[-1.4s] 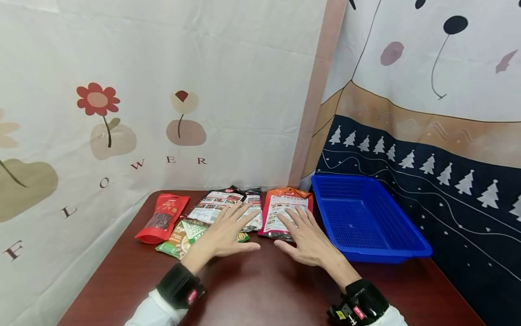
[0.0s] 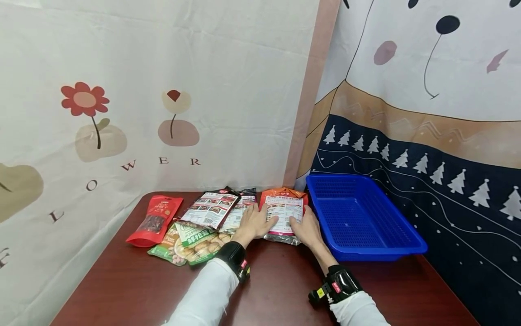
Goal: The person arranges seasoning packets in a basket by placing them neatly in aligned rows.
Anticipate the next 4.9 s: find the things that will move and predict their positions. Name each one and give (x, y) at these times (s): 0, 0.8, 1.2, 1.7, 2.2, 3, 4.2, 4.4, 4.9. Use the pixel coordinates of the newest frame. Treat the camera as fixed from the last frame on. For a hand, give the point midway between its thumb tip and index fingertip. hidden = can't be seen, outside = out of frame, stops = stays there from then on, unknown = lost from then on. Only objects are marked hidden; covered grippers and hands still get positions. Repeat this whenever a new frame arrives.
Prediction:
orange-red seasoning packet: (282, 215) (281, 214) (281, 207) (281, 192) (272, 180) (268, 173) (290, 182) stops
left hand: (273, 211) (270, 210) (263, 201) (262, 192) (260, 197) (256, 196) (268, 209) (272, 212) (277, 214)
right hand: (301, 211) (299, 213) (299, 207) (306, 197) (302, 188) (302, 179) (300, 179) (305, 178) (311, 177)

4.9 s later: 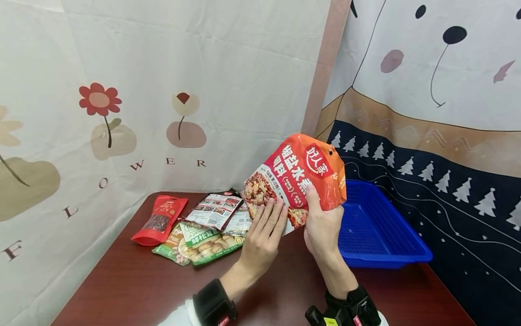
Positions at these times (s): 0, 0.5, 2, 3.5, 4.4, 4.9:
orange-red seasoning packet: (296, 182) (297, 179) (360, 165) (354, 169) stops
blue plastic basket: (365, 223) (365, 223) (365, 228) (331, 230) (319, 225) (319, 224)
left hand: (281, 216) (291, 223) (345, 251) (270, 224) (329, 258) (334, 263)
right hand: (316, 180) (317, 176) (400, 166) (392, 165) stops

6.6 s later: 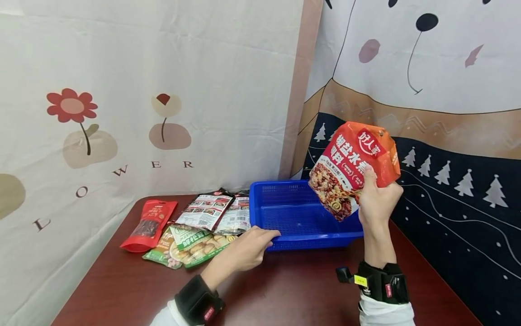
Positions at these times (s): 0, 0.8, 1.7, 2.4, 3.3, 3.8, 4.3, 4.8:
orange-red seasoning packet: (354, 170) (344, 186) (337, 191) stops
left hand: (279, 241) (277, 238) (276, 238) (277, 237) (277, 236) (278, 232) (227, 210) (193, 202)
right hand: (375, 159) (359, 179) (352, 184) (354, 175) (354, 162) (324, 170) (269, 192) (218, 214)

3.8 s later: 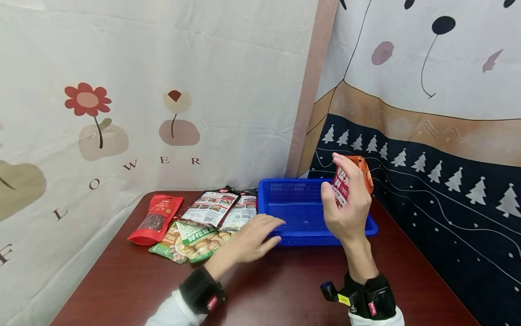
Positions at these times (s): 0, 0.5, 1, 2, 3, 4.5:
black and red seasoning packet: (210, 207) (210, 207) (210, 207) (211, 207) (207, 209) (254, 177)
left hand: (283, 232) (233, 208) (200, 199) (194, 207) (192, 210) (233, 181)
right hand: (334, 171) (277, 191) (225, 211) (212, 225) (216, 229) (296, 171)

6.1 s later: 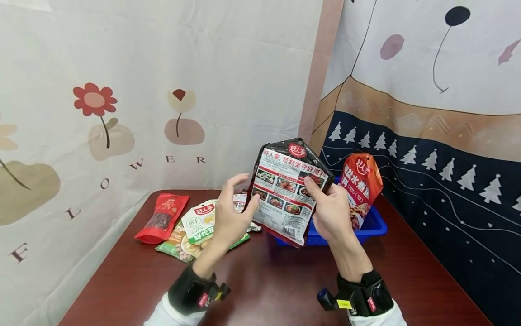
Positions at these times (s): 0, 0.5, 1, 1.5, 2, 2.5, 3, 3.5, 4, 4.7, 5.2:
black and red seasoning packet: (287, 191) (288, 188) (285, 186) (287, 181) (266, 170) (275, 183) (286, 204) (289, 213) (289, 211) (313, 189) (336, 178)
left hand: (257, 188) (295, 215) (281, 213) (268, 203) (263, 194) (266, 208) (268, 225) (268, 231) (270, 230) (268, 197) (293, 215)
right hand: (307, 173) (309, 172) (304, 175) (298, 180) (302, 180) (329, 166) (314, 185) (310, 199) (311, 198) (340, 175) (361, 163)

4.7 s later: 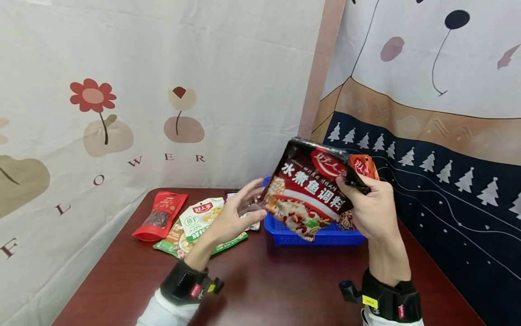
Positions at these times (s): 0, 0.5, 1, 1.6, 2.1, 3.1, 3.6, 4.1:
black and red seasoning packet: (312, 188) (335, 177) (337, 179) (340, 186) (342, 192) (337, 197) stops
left hand: (266, 196) (291, 215) (297, 234) (298, 238) stops
right hand: (338, 174) (360, 163) (360, 163) (360, 169) (355, 180) (349, 188) (355, 181) (361, 176)

